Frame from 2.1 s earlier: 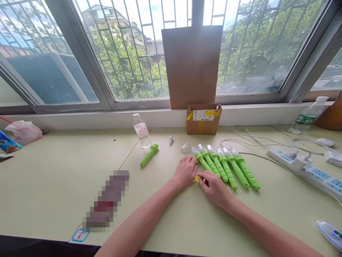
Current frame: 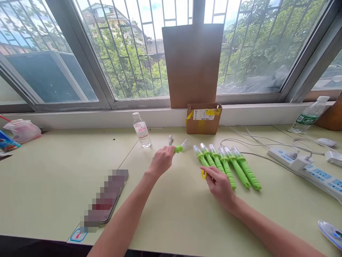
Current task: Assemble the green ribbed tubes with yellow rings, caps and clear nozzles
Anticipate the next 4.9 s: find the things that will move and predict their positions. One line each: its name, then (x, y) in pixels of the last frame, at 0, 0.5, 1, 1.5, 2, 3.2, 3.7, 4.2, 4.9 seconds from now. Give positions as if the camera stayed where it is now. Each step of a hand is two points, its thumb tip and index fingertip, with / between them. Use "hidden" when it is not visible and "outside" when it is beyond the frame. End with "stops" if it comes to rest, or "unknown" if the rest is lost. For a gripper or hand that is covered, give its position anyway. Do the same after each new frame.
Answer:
green ribbed tube: (171, 153) (188, 172) (189, 169) (189, 168) (189, 171) (186, 172) (189, 171) (191, 173) (192, 174)
left hand: (172, 154)/(173, 153) (193, 169)/(187, 172) (191, 167)/(187, 170) (194, 172)/(188, 171) (199, 177)/(188, 174) (193, 167)/(185, 175) (199, 166)/(190, 178) (201, 167)/(193, 179) (203, 167)/(196, 177)
right hand: (208, 173)/(199, 169) (207, 173)/(201, 167) (205, 172)/(202, 168) (205, 174)/(204, 170) (203, 177)/(201, 173) (201, 180)/(198, 176) (202, 178)/(201, 177) (202, 175)/(204, 176) (206, 174)/(207, 176)

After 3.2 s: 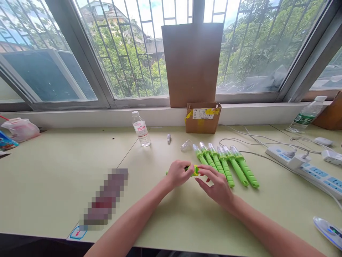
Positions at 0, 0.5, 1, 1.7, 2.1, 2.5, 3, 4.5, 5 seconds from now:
green ribbed tube: (185, 171) (188, 169) (190, 171) (192, 172) (192, 172) (191, 172) (192, 175) (189, 182) (199, 164)
yellow ring: (196, 171) (199, 171) (201, 170) (203, 170) (204, 170) (203, 170) (202, 166) (202, 171) (213, 159)
left hand: (192, 166)/(184, 173) (198, 165)/(189, 176) (200, 166)/(191, 178) (202, 166)/(195, 176) (202, 165)/(195, 176) (202, 166)/(195, 175) (200, 163)/(197, 173) (199, 162)/(198, 183) (198, 171)/(194, 165)
right hand: (199, 179)/(196, 174) (200, 177)/(200, 175) (201, 174)/(203, 175) (205, 172)/(205, 175) (204, 171)/(207, 175) (206, 173)/(205, 177) (204, 171)/(204, 172) (197, 179)/(205, 176) (208, 164)/(216, 162)

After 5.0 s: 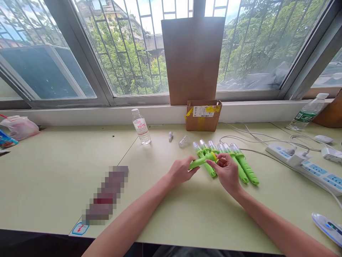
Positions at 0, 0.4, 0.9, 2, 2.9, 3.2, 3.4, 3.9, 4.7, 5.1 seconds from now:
yellow ring: (214, 156) (212, 157) (213, 156) (212, 157) (211, 159) (211, 159) (211, 158) (212, 157) (208, 161) (209, 161)
left hand: (198, 169)/(195, 163) (197, 167)/(193, 165) (200, 165)/(194, 167) (199, 164)/(193, 163) (197, 166)/(192, 164) (198, 166)/(192, 165) (198, 165)/(192, 165) (200, 162)/(193, 165) (196, 166)/(186, 166) (197, 167)/(186, 165)
right hand: (209, 162)/(217, 160) (208, 164)/(215, 161) (208, 163)/(215, 160) (209, 163)/(214, 163) (205, 165)/(211, 161) (206, 164)/(212, 162) (206, 164)/(212, 161) (206, 164)/(213, 159) (204, 167)/(210, 166) (203, 166)/(210, 164)

